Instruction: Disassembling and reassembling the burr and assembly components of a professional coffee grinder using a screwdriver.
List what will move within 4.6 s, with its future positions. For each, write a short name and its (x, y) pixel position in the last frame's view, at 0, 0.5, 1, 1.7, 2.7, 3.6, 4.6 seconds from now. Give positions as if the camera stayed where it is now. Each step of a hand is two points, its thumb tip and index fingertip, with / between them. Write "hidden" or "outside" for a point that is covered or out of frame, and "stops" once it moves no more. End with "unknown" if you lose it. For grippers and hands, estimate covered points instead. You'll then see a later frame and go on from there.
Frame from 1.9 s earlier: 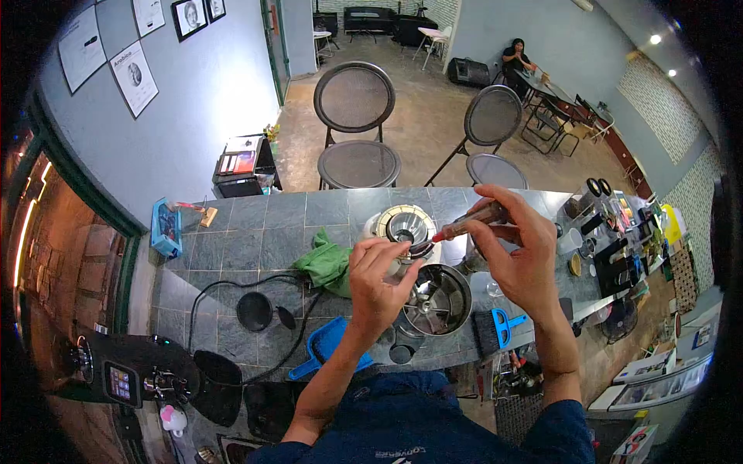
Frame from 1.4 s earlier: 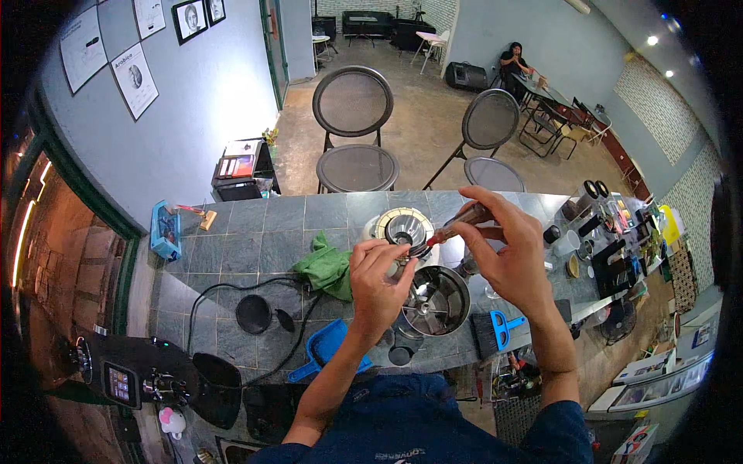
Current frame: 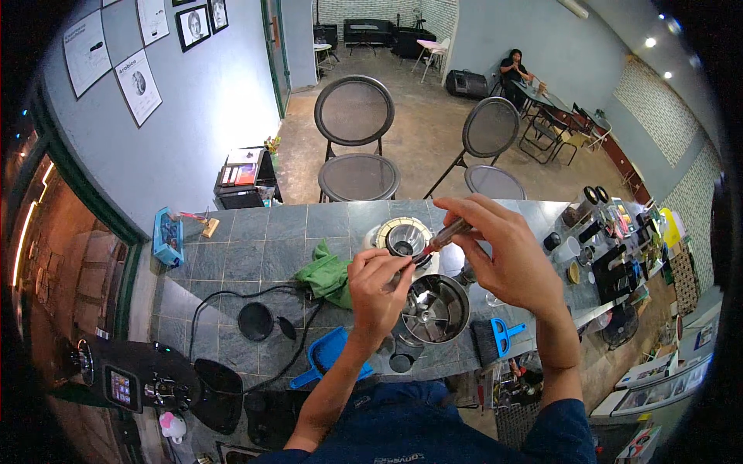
red-tipped screwdriver: (442, 237) (434, 233) (433, 230) (425, 239) stops
right hand: (458, 240)/(444, 201) (447, 228)/(435, 193) (441, 223)/(437, 203) (432, 246)/(427, 226) (415, 234)/(420, 218) (416, 229)/(416, 211) (428, 236)/(427, 224)

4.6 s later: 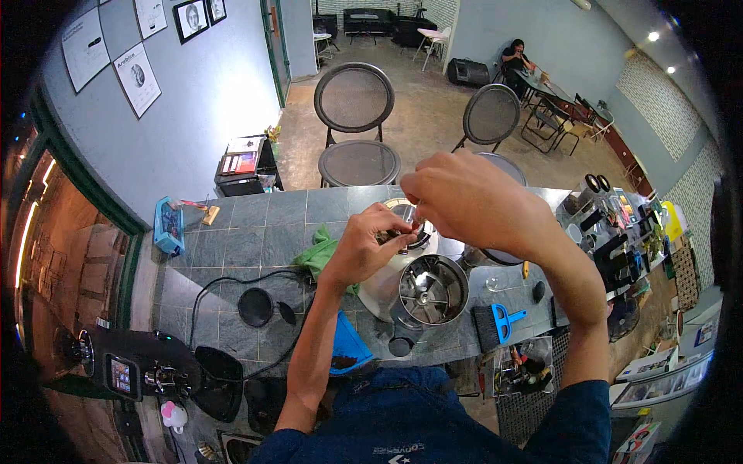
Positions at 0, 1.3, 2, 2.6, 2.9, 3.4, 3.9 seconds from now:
red-tipped screwdriver: (418, 218) (502, 294) hidden hidden hidden hidden hidden
left hand: (411, 240)/(412, 230) (409, 264)/(386, 194) (413, 258)/(404, 198) (418, 256)/(398, 197) (420, 259)/(375, 202) (412, 257)/(376, 203) (414, 259)/(381, 203)
right hand: (425, 213)/(424, 202) (518, 296)/(509, 292) (461, 321)/(456, 320) (458, 320)/(452, 321) (456, 318)/(452, 318) (443, 323)/(449, 312) (458, 309)/(460, 297)

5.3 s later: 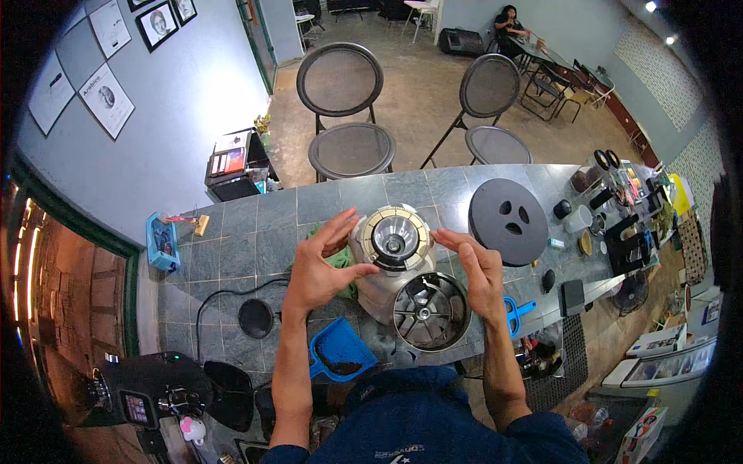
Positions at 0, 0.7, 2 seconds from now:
left hand: (376, 272)/(352, 209) (367, 264)/(354, 220) (392, 280)/(360, 229)
right hand: (462, 245)/(440, 234) (460, 259)/(443, 245) (421, 220)/(408, 206)

